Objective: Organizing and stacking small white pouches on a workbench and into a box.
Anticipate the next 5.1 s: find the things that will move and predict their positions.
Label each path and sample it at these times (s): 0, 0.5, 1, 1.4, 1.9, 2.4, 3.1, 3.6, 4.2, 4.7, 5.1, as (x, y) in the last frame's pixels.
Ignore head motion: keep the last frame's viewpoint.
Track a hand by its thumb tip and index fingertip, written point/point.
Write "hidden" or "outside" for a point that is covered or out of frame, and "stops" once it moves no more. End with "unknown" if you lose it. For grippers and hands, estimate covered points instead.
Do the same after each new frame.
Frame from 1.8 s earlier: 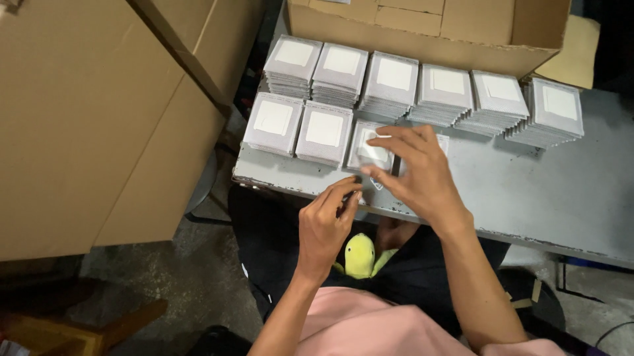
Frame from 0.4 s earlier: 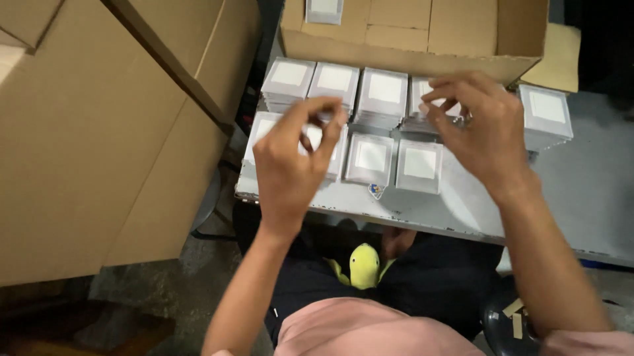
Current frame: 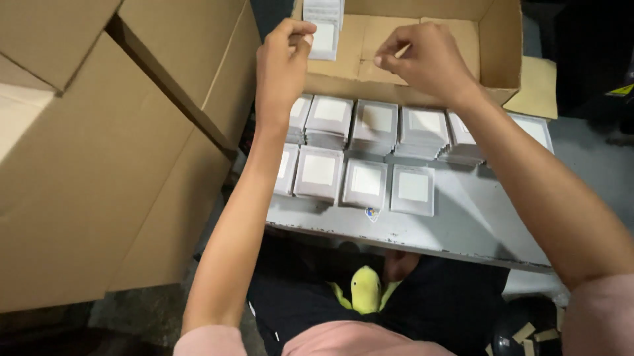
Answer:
small white pouch: (321, 39) (324, 31) (320, 29) outside (391, 117) (430, 185) (405, 184) (409, 188) (411, 187) (416, 197) (436, 187)
left hand: (304, 40)/(316, 31) (309, 25)/(322, 15) (304, 15)/(316, 4) outside (378, 90)/(383, 109) (423, 198)/(405, 175) (386, 192)/(394, 189) (408, 213)/(396, 209) (417, 220)/(394, 192) (406, 214)/(393, 221) (418, 223)/(405, 197)
right hand: (378, 59)/(381, 61) (333, 43)/(345, 30) (325, 31)/(338, 32) (336, 1)/(347, 2) (410, 87)/(407, 90) (425, 189)/(432, 184) (419, 197)/(421, 178) (418, 199)/(431, 171) (424, 197)/(436, 177) (438, 188)/(428, 198) (436, 184)/(439, 184)

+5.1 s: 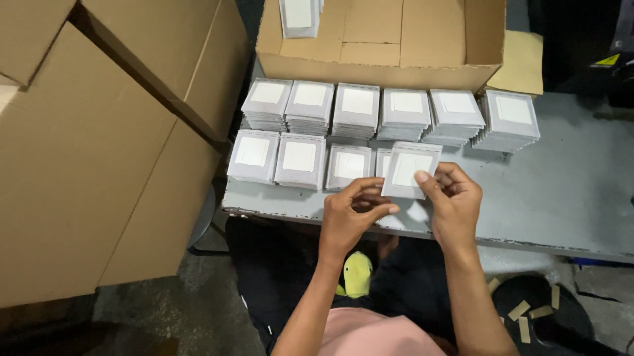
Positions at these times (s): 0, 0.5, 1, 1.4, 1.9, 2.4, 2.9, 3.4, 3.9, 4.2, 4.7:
small white pouch: (411, 171) (403, 196) (400, 186) (380, 186) (394, 181) (394, 196) (393, 186) (394, 168) (398, 182) (403, 181) (403, 192)
left hand: (399, 208)/(385, 183) (385, 190)/(384, 175) (360, 179)/(379, 178) (377, 179)/(376, 195) (392, 195)/(378, 204) (378, 180)/(383, 195) (393, 196)/(378, 193) (393, 198)/(380, 182) (387, 194)/(373, 175) (395, 199)/(379, 204) (394, 196)/(378, 206)
right hand: (417, 168)/(420, 168) (394, 197)/(401, 183) (416, 192)/(430, 165) (393, 189)/(395, 188) (415, 175)/(412, 183) (402, 186)/(403, 191) (405, 182)/(405, 181) (398, 187)/(412, 163) (415, 185)/(423, 167) (422, 176)/(433, 163) (424, 174)/(438, 158)

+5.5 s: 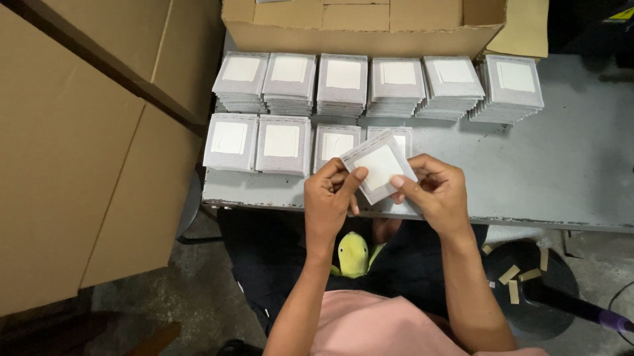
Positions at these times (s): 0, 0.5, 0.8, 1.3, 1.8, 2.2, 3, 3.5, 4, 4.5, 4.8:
small white pouch: (378, 168) (388, 157) (396, 156) (402, 152) (399, 145) (351, 151) (336, 151) stops
left hand: (365, 169)/(362, 176) (379, 182)/(369, 182) (383, 183)/(371, 189) (368, 177)/(370, 185) (364, 205)/(358, 221) (318, 206)/(318, 203) (324, 206)/(322, 205) (323, 208)/(321, 206) (324, 206)/(321, 202) (324, 211)/(320, 200) (273, 133)/(263, 112)
right hand: (389, 178)/(393, 174) (404, 163)/(404, 178) (409, 161)/(412, 162) (409, 159)/(411, 157) (409, 160)/(408, 162) (366, 159)/(371, 140) (347, 156)/(356, 137) (345, 155)/(355, 138) (324, 178)/(320, 167) (361, 140)/(365, 130) (391, 73)/(397, 58)

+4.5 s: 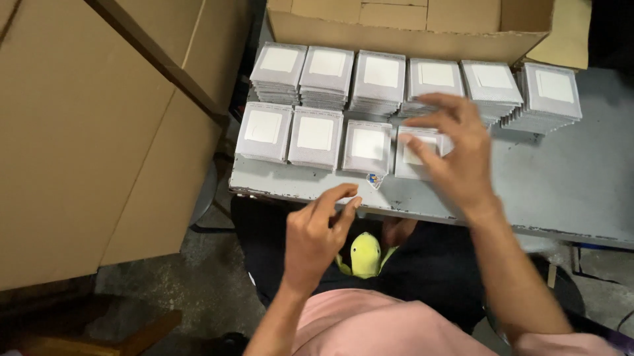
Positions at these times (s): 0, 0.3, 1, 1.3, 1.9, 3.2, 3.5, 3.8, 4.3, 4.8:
small white pouch: hidden outside outside outside outside (448, 160) (436, 158) (433, 153) (427, 160) (423, 168)
left hand: (360, 202)/(357, 191) (326, 117)/(318, 95) outside outside outside (441, 153)/(430, 149) (423, 170)/(412, 155) (426, 178)/(414, 158) (398, 154)/(396, 184) (400, 153)/(388, 189)
right hand: (402, 133)/(407, 123) (440, 68)/(449, 54) outside outside outside (448, 153)/(455, 142) (440, 174)/(456, 152) (426, 179)/(444, 145) (439, 169)/(443, 152) (432, 172)/(429, 171)

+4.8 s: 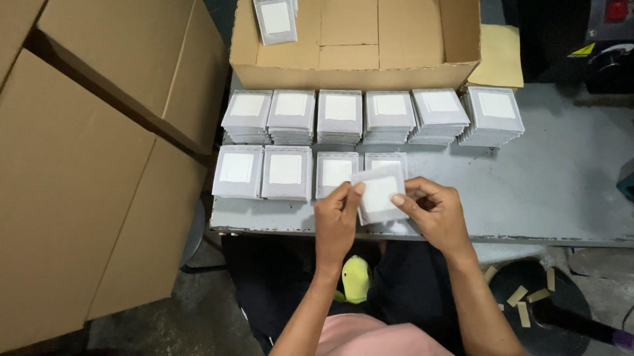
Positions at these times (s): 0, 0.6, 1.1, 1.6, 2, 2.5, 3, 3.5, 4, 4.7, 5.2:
small white pouch: (379, 195) (401, 184) (407, 204) (389, 212) (387, 208) (390, 215) (388, 202) (390, 190) (390, 196) (400, 192) (412, 193)
left hand: (360, 182)/(355, 216) (387, 199)/(378, 213) (371, 188)/(377, 214) (374, 194)/(368, 211) (364, 187)/(365, 209) (368, 185)/(364, 212) (377, 195)/(366, 208) (369, 192)/(375, 210) (369, 189)/(367, 214) (370, 189)/(375, 207) (391, 209)/(380, 197)
right hand: (394, 195)/(393, 195) (389, 202)/(399, 182) (405, 208)/(413, 199) (432, 200)/(397, 189) (407, 197)/(399, 183) (396, 201)/(400, 196) (398, 193)/(403, 187) (405, 190)/(407, 176) (402, 191)/(402, 180) (403, 199)/(429, 150) (412, 200)/(432, 191)

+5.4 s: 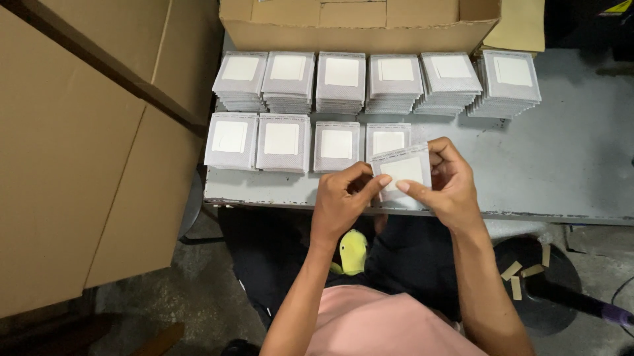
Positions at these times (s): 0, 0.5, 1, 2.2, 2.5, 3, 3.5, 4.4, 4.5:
small white pouch: (402, 175) (402, 187) (391, 169) (421, 148) (380, 144) (324, 152) stops
left hand: (388, 177)/(374, 190) (392, 189)/(372, 197) (376, 166)/(367, 182) (389, 199)/(378, 202) (345, 210)/(338, 214) (330, 210)/(328, 211) (330, 211)/(328, 209) (332, 208)/(329, 203) (333, 208)/(330, 203)
right hand: (394, 183)/(418, 161) (417, 159)/(413, 170) (390, 182)/(401, 145) (425, 157)/(438, 139) (396, 156)/(403, 138) (345, 157)/(362, 121) (345, 158)/(355, 134) (328, 173)/(322, 163) (328, 173)/(322, 163)

